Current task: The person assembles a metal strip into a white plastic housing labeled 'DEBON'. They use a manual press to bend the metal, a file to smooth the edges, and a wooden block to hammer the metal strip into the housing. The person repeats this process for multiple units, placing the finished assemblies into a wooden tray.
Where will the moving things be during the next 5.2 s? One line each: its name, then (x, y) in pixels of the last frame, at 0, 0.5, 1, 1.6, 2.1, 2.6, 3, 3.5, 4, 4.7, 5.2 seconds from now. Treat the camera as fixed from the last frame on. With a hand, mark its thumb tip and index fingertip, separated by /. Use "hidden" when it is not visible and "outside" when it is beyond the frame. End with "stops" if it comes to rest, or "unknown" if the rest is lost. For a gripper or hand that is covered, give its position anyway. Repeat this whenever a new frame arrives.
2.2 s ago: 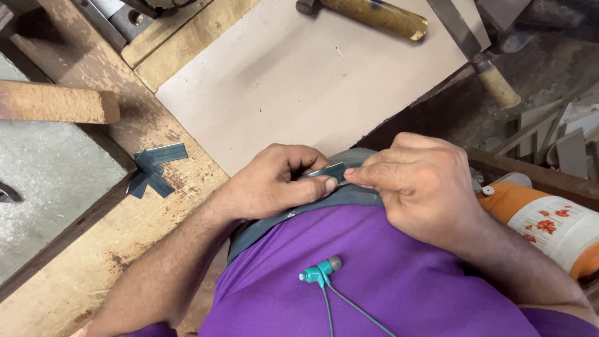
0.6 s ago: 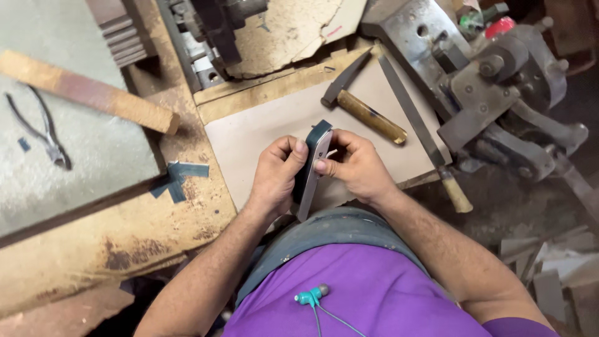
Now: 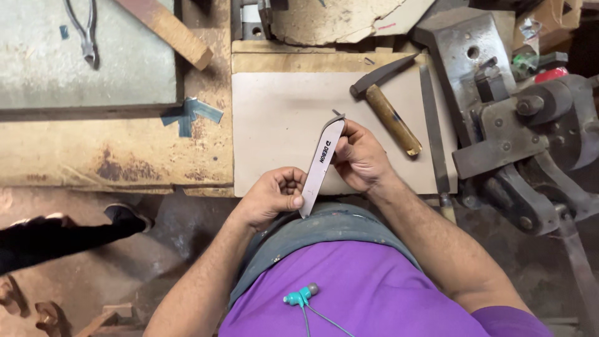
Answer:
bent dark blue metal strip: (316, 154) (301, 164) (268, 145) (268, 123) (279, 125) (258, 132) (241, 140) (237, 142) (171, 153) (142, 183) (115, 149)
white DEBON-labeled wooden piece: (320, 167) (310, 173) (292, 158) (279, 138) (296, 98) (275, 114) stops
large metal shears: hidden hidden hidden hidden hidden hidden outside outside (435, 106) (275, 48) (256, 73)
left hand: (304, 202)/(310, 184) (286, 207)/(295, 193) (264, 186)/(265, 170) (251, 163)/(251, 155) (281, 137)/(282, 124) (261, 140)/(264, 129) (248, 144)/(250, 137) (240, 148)/(243, 142) (178, 154)/(179, 147) (149, 182)/(148, 174) (119, 152)/(125, 146)
right hand: (344, 142)/(330, 134) (333, 144)/(316, 139) (292, 124)/(284, 122) (288, 122)/(296, 100) (297, 118)/(292, 111) unknown

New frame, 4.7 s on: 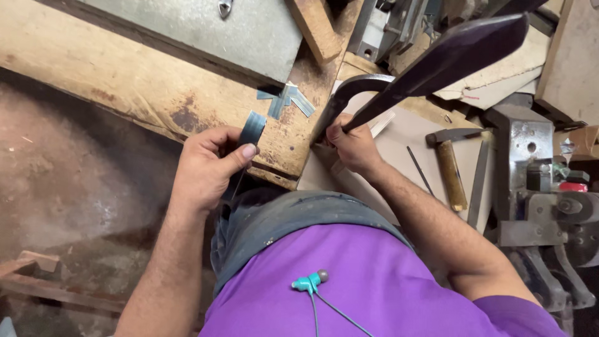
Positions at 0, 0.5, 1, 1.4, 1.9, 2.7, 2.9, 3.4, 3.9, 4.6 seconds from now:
bent dark blue metal strip: (246, 148) (258, 109) outside outside (230, 36) (232, 46) (231, 50) (229, 49) (230, 43) (226, 47)
large metal shears: (412, 80) (379, 92) (317, 70) (285, 62) (288, 68) (292, 68) (293, 71) (295, 72) (294, 69) (291, 78)
left hand: (254, 150)/(254, 141) (263, 113)/(266, 110) outside (231, 10)/(224, 6) (252, 43)/(243, 34) (265, 51)/(261, 41) (263, 52)/(261, 46) (253, 56)/(256, 48) (249, 52)/(255, 37) (245, 56)/(252, 38)
right hand: (331, 126)/(329, 141) (343, 139)/(351, 155) (325, 149)/(313, 154) (316, 148)/(307, 152) (316, 149)/(308, 152) (317, 148)/(308, 153) (317, 148)/(308, 153) (312, 148)/(304, 124) (327, 149)/(293, 119) (319, 142)/(295, 123)

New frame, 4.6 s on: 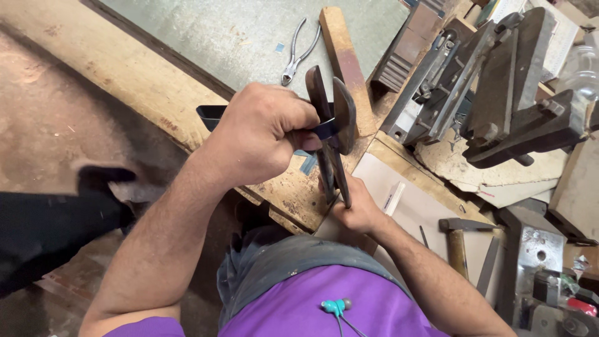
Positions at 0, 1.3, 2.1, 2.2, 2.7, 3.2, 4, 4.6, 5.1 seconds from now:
bent dark blue metal strip: (295, 129) (290, 144) (294, 151) (293, 150) (287, 143) (291, 134) (238, 79) (301, 172) (316, 182)
large metal shears: (330, 145) (340, 154) (340, 161) (339, 159) (334, 149) (323, 136) (345, 178) (586, 286) outside
left hand: (307, 138)/(318, 128) (339, 168)/(336, 161) (335, 174)/(336, 170) (331, 169)/(334, 165) (318, 158)/(332, 150) (315, 144)/(325, 134) (252, 64)/(254, 69) (309, 155)/(311, 157) (317, 169)/(322, 162)
right hand: (342, 205)/(325, 184) (346, 207)/(334, 189) (319, 214)/(324, 184) (318, 211)/(324, 186) (315, 222)/(321, 186) (316, 196)/(320, 183) (353, 256)/(368, 248) (540, 333)/(539, 320) (578, 204)/(579, 211)

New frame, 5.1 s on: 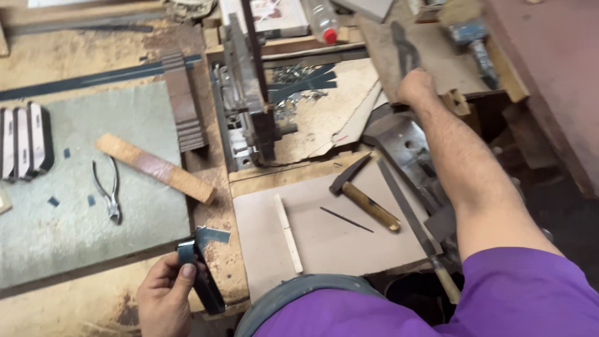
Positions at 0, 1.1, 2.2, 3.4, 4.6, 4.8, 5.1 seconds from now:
bent dark blue metal strip: (199, 275) (239, 252) (237, 266) (284, 278) (300, 267) stops
white DEBON-labeled wooden piece: (288, 234) (256, 244) (246, 266) (290, 270) (298, 273) (302, 279) (298, 276)
left hand: (190, 267)/(190, 256) (225, 223)/(228, 227) (227, 247)/(230, 237) (267, 270)/(266, 253) (268, 267)/(266, 262) (269, 281)/(267, 268) (270, 297)/(270, 279)
right hand: (401, 90)/(408, 92) (264, 264)/(259, 249) (247, 296)/(253, 265) (313, 281)/(304, 262) (330, 282)/(329, 273) (337, 280)/(338, 270) (330, 285)/(331, 273)

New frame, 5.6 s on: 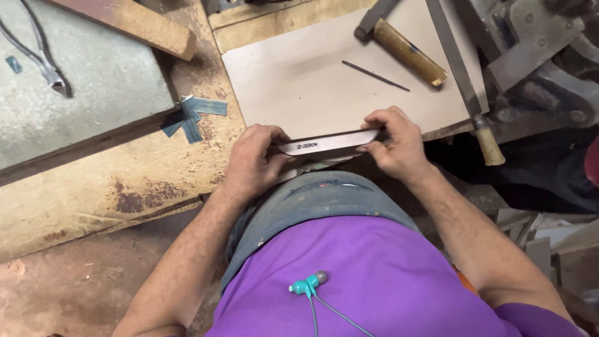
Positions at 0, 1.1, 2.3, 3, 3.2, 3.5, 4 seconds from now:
bent dark blue metal strip: (328, 139) (344, 151) (346, 170) (345, 157) (350, 148) (335, 118) (340, 118)
white DEBON-labeled wooden piece: (328, 143) (361, 148) (351, 176) (352, 168) (355, 158) (336, 121) (340, 120)
left hand: (290, 155)/(283, 138) (347, 173)/(316, 142) (284, 162)/(288, 130) (280, 166)/(285, 136) (288, 158)/(289, 129) (301, 137)/(294, 114) (304, 121)/(303, 119)
right hand: (364, 140)/(366, 120) (376, 152)/(376, 126) (384, 204)/(408, 177) (388, 178)/(409, 158) (394, 162)/(413, 143) (366, 125)/(369, 103) (367, 121)/(357, 117)

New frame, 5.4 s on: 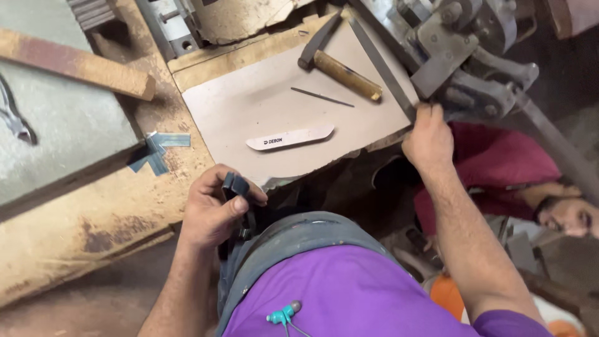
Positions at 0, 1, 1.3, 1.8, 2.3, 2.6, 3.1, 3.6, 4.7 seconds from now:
bent dark blue metal strip: (239, 201) (273, 207) (271, 203) stops
large flat file with wooden handle: (394, 86) (317, 192) (313, 187) (317, 193) (278, 189) (306, 200) (304, 197) (304, 196) (283, 193)
left hand: (247, 202)/(241, 187) (288, 201)/(268, 209) (286, 197)/(269, 208) (282, 197)/(264, 206) (279, 197)/(265, 205) (276, 202)/(265, 203) (277, 200)/(266, 202) stops
right hand: (415, 129)/(419, 106) (342, 209)/(323, 185) (344, 204)/(321, 179) (347, 203)/(329, 187) (314, 199)/(293, 184) (332, 210)/(309, 195) (329, 209)/(307, 193) (330, 206)/(309, 191) (317, 206)/(296, 190)

